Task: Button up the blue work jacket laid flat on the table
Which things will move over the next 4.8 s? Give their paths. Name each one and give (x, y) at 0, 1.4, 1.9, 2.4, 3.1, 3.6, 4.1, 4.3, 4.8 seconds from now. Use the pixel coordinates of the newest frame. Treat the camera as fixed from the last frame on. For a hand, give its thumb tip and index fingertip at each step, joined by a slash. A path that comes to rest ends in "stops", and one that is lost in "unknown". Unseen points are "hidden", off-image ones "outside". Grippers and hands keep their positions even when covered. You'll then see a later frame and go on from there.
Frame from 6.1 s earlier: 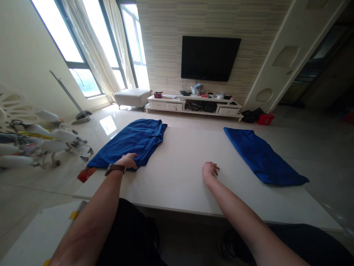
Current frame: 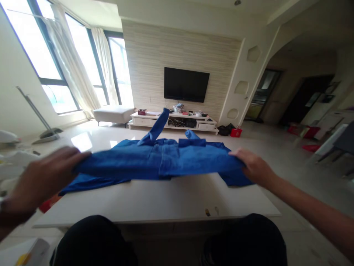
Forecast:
blue work jacket with yellow stripes: (166, 157) (170, 185) stops
left hand: (80, 165)/(90, 157) (136, 218)/(137, 213) (139, 219)/(143, 213) unknown
right hand: (243, 163)/(227, 154) (208, 235)/(205, 232) (196, 197)/(193, 199) (196, 205)/(197, 209) (195, 200)/(194, 200) (193, 199)/(192, 200) (196, 196)/(192, 197) (198, 201)/(194, 203) (197, 201)/(192, 199)

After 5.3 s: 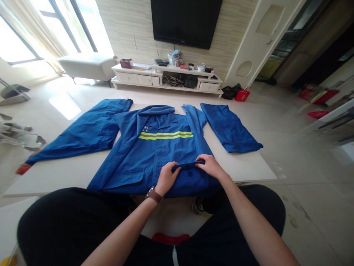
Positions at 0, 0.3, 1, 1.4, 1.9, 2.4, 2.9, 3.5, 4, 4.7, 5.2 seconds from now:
blue work jacket with yellow stripes: (160, 152) (161, 152) (160, 153) (161, 152) (161, 153) (161, 154) (159, 156) (156, 158) (154, 162) (156, 160) (156, 160)
left hand: (181, 167)/(180, 167) (182, 171)/(181, 169) (182, 177)/(188, 175) (181, 177)/(192, 176) (183, 181)/(197, 177) (122, 187)/(129, 174) (116, 184)/(123, 181) (118, 169)/(120, 170) (116, 173)/(123, 175) (116, 172)/(120, 174) (115, 170)/(120, 171)
right hand: (197, 163)/(196, 163) (199, 162)/(195, 163) (197, 170)/(193, 173) (199, 173)/(195, 176) (197, 163)/(198, 167) (194, 162)/(193, 163) (208, 179)/(206, 180) (199, 185)/(198, 187) (137, 200)/(126, 190) (135, 194)/(120, 186) (135, 195)/(120, 185)

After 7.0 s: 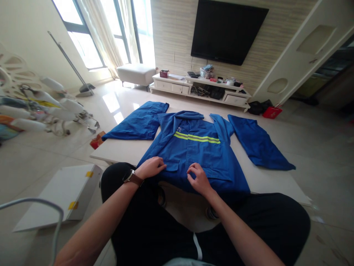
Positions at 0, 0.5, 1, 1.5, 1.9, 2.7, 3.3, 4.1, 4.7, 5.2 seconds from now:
blue work jacket with yellow stripes: (191, 155) (192, 154) (193, 154) (191, 155) (190, 152) (193, 151) (195, 153) (196, 144) stops
folded blue work garment: (139, 122) (139, 122) (139, 122) (139, 122) (139, 122) (139, 122) (139, 122) (139, 122) (139, 122) (135, 131)
left hand: (165, 166)/(165, 168) (159, 163)/(163, 152) (151, 164)/(152, 165) (179, 165)/(179, 149) (181, 156)/(183, 139) (185, 161)/(187, 150) (190, 154)/(192, 147) (190, 142)/(191, 136) (154, 136)/(152, 130) (158, 145)/(158, 143)
right hand: (190, 174)/(187, 174) (212, 184)/(212, 167) (217, 194)/(212, 174) (211, 179)/(207, 165) (205, 161)/(203, 151) (207, 179)/(204, 164) (207, 175)/(207, 162) (206, 158)/(208, 147) (209, 165)/(208, 152) (208, 165)/(205, 155)

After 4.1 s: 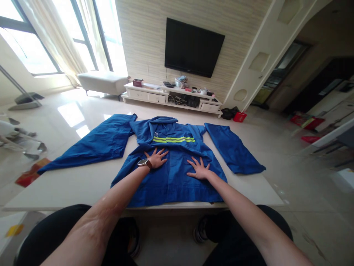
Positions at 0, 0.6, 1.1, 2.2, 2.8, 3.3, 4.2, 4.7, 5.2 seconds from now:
folded blue work garment: (100, 142) (100, 142) (86, 159) (88, 159) (93, 156) (95, 148) (100, 152) stops
left hand: (168, 159)/(169, 152) (122, 157)/(119, 150) (125, 171)/(126, 168) (129, 157)/(122, 150) (132, 163)/(134, 155) (133, 155)/(133, 148) (185, 203)/(176, 217) (183, 196)/(181, 210) (185, 202)/(183, 217)
right hand: (186, 175)/(187, 161) (190, 184)/(188, 167) (188, 185)/(185, 173) (175, 219)/(173, 210) (177, 220)/(177, 211) (176, 221)/(176, 211) (184, 193)/(186, 189) (182, 197)/(184, 196) (179, 193)/(184, 201)

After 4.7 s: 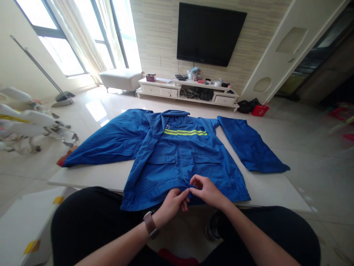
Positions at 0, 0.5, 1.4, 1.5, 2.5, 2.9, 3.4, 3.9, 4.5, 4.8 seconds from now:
left hand: (190, 188)/(188, 201) (192, 194)/(190, 208) (192, 192)/(190, 207) (192, 191)/(189, 206) (189, 192)/(187, 205) (189, 192)/(187, 204) (190, 193)/(187, 208) (188, 186)/(185, 201) (200, 215)/(201, 223) (181, 175)/(183, 174)
right hand: (190, 189)/(192, 188) (187, 185)/(192, 193) (188, 183)/(193, 191) (189, 182)/(193, 190) (189, 187)/(189, 192) (188, 186)/(190, 192) (188, 185)/(192, 193) (189, 186)/(196, 193) (210, 163)/(211, 169) (200, 170)/(198, 167)

